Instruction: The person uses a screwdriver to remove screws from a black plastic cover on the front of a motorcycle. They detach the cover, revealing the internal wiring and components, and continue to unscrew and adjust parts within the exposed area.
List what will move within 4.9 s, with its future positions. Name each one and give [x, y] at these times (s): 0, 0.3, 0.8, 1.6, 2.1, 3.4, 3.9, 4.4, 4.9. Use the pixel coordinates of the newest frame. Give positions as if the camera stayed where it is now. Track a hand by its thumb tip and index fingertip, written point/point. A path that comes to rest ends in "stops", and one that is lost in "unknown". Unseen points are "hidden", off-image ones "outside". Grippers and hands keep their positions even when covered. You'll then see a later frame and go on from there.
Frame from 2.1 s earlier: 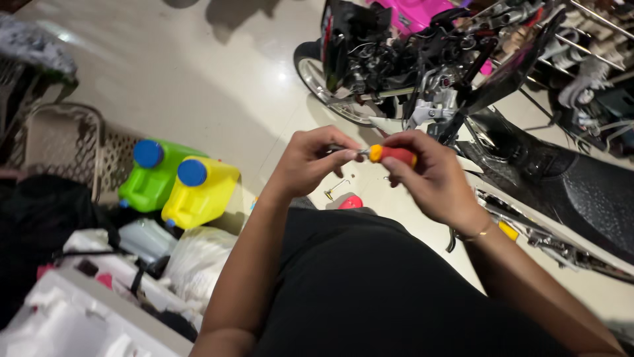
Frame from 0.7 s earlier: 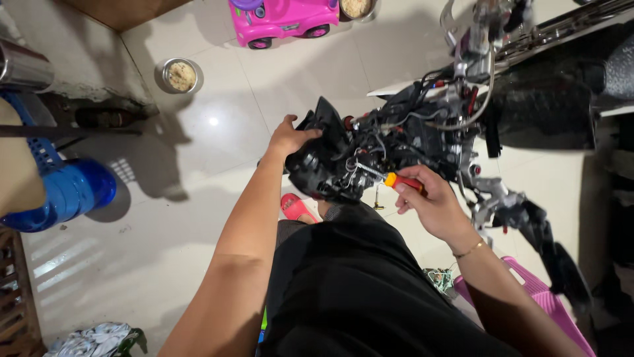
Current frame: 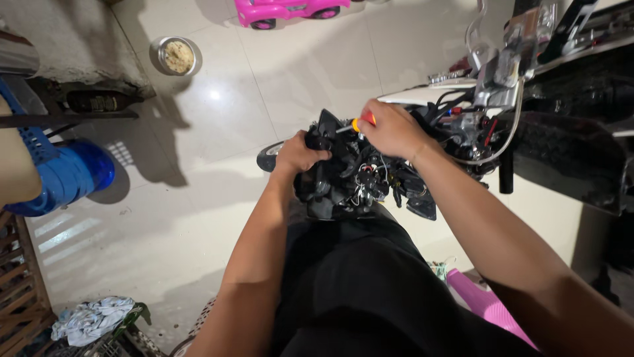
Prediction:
red and yellow screwdriver: [358, 124] [343, 119] [342, 118] [342, 117] [342, 115] [334, 117] stops
left hand: [329, 157]/[307, 137] [331, 156]/[305, 138] [328, 157]/[312, 133] [301, 146]/[313, 131] [304, 148]/[309, 130] [327, 152]/[308, 132] stops
right hand: [360, 123]/[366, 116] [346, 118]/[351, 112] [342, 115]/[349, 112] [343, 114]/[351, 111] [341, 109]/[350, 110] [333, 115]/[342, 110] [336, 123]/[346, 118] stops

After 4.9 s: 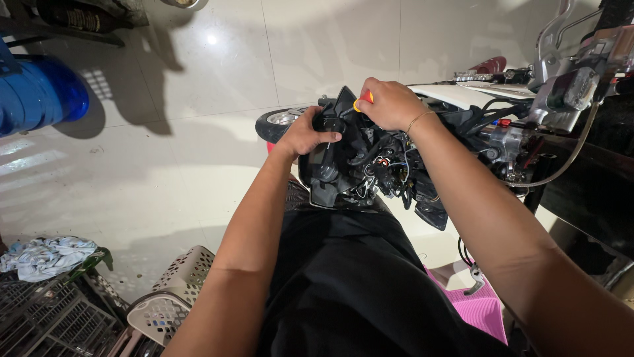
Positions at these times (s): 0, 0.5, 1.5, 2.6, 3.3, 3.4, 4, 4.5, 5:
red and yellow screwdriver: [359, 104] [361, 105] [361, 101] [353, 101] [350, 103] [354, 97] [358, 93] [356, 89] [353, 103]
left hand: [339, 140]/[321, 111] [340, 141]/[320, 111] [341, 140]/[321, 109] [341, 141]/[320, 110] [342, 141]/[324, 111] [342, 143]/[323, 112] [315, 126]/[325, 109] [330, 123]/[326, 110] [338, 129]/[324, 112]
right hand: [359, 105]/[368, 100] [361, 101]/[370, 100] [362, 99]/[369, 96] [348, 89]/[367, 99] [348, 94]/[356, 77] [346, 107]/[355, 68] [345, 100]/[366, 69] [346, 88]/[350, 63] [350, 93]/[360, 75]

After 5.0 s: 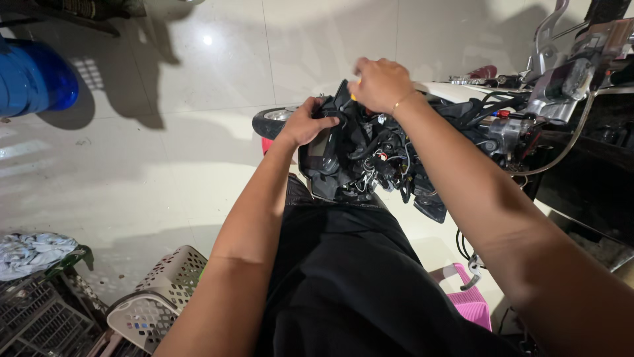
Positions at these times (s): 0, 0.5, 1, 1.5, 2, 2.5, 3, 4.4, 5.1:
red and yellow screwdriver: [354, 96] [354, 95] [354, 94] [357, 93] [356, 94] [357, 95] [357, 90] [362, 91] [354, 81]
left hand: [337, 123]/[323, 105] [332, 112]/[322, 104] [332, 111]/[323, 101] [334, 108]/[334, 94] [328, 109]/[341, 102] [331, 109]/[340, 103] [332, 109]/[338, 102] [335, 103]/[327, 98] [331, 102]/[328, 99]
right hand: [351, 86]/[361, 69] [350, 81]/[366, 80] [353, 80]/[368, 90] [355, 83]/[367, 91] [352, 88]/[365, 95] [352, 91]/[366, 90] [348, 93]/[363, 84] [361, 99]/[359, 87] [352, 83]/[358, 63]

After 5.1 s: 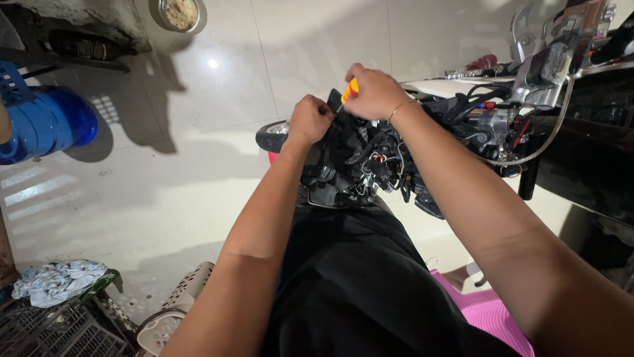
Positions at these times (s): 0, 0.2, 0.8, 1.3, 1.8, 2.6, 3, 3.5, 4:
red and yellow screwdriver: [348, 95] [349, 99] [352, 103] [355, 100] [372, 98] [392, 165] [501, 245] outside outside
black cover with digital speedometer: [321, 152] [321, 152] [321, 152] [318, 152] [324, 148] [330, 136] [339, 144] stops
black and chrome headlight assembly: [343, 179] [342, 180] [342, 180] [341, 179] [343, 176] [338, 162] [332, 162] stops
left hand: [329, 116]/[326, 113] [329, 116]/[328, 113] [331, 119]/[335, 115] [334, 121]/[332, 115] [325, 113]/[323, 103] [355, 112]/[352, 105] [506, 229]/[508, 222] outside outside
right hand: [345, 97]/[349, 78] [349, 90]/[352, 91] [350, 107]/[348, 98] [354, 105]/[356, 99] [377, 95]/[378, 97] [385, 172]/[393, 162] [491, 220]/[487, 226] outside [632, 155]/[630, 156]

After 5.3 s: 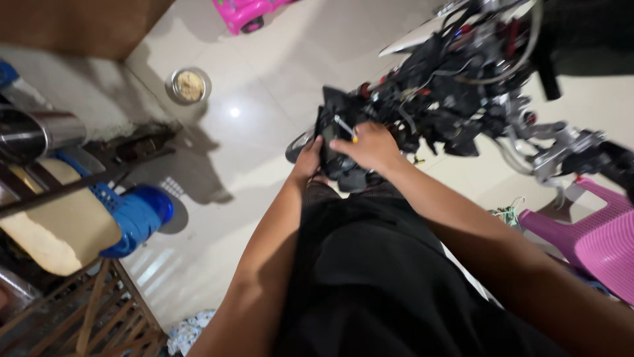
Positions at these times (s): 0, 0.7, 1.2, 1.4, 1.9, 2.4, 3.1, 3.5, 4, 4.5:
red and yellow screwdriver: [354, 137] [360, 110] [436, 120] [463, 143] [473, 125] [429, 76] [428, 43] [462, 82] [463, 92] [444, 92]
black cover with digital speedometer: [340, 142] [346, 130] [423, 135] [442, 142] [448, 130] [420, 96] [415, 81] [438, 101] [431, 97] [413, 101]
black and chrome headlight assembly: [349, 167] [364, 161] [363, 142] [364, 144] [367, 144] [368, 143] [367, 143] [368, 142] [366, 139] [363, 139]
left hand: [318, 138]/[322, 139] [321, 143]/[323, 147] [324, 153]/[322, 150] [325, 154]/[321, 152] [331, 157]/[329, 151] [332, 157]/[329, 158] [327, 156]/[321, 157] [328, 152]/[321, 154] [329, 149]/[322, 149] [324, 149]/[319, 148]
right hand: [329, 144]/[357, 137] [341, 125]/[357, 124] [425, 118]/[418, 114] [459, 137]/[450, 132] [468, 115]/[458, 108] [413, 66]/[408, 73] [409, 44]/[404, 56] [447, 63]/[434, 66] [456, 68]/[445, 70] [432, 71]/[429, 75]

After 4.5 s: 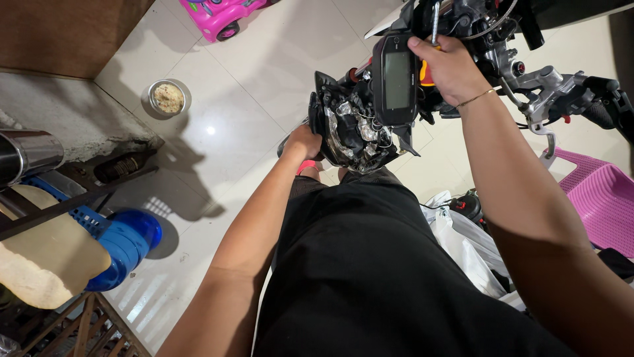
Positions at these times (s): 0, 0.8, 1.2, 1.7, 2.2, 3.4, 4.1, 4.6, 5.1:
red and yellow screwdriver: [429, 61] [405, 31] outside outside hidden [310, 26] [344, 43] [398, 125] [387, 85]
black cover with digital speedometer: [397, 81] [364, 42] outside [330, 2] [353, 27] [328, 22] [346, 33] stops
black and chrome headlight assembly: [352, 127] [354, 124] [356, 125] [356, 125] [350, 116] [349, 117] [344, 119] [333, 113] [335, 114]
left hand: [316, 137]/[311, 138] [319, 135]/[313, 139] [323, 140]/[318, 141] [324, 134]/[314, 134] [318, 127]/[312, 130] [320, 133]/[313, 136] [310, 131]/[303, 130] [303, 126]/[297, 127] [304, 127]/[298, 125]
right hand: [415, 41]/[412, 48] [383, 8]/[387, 19] outside outside outside [309, 35]/[315, 24] [328, 47]/[346, 45] [387, 134]/[396, 123] [385, 94]/[381, 81]

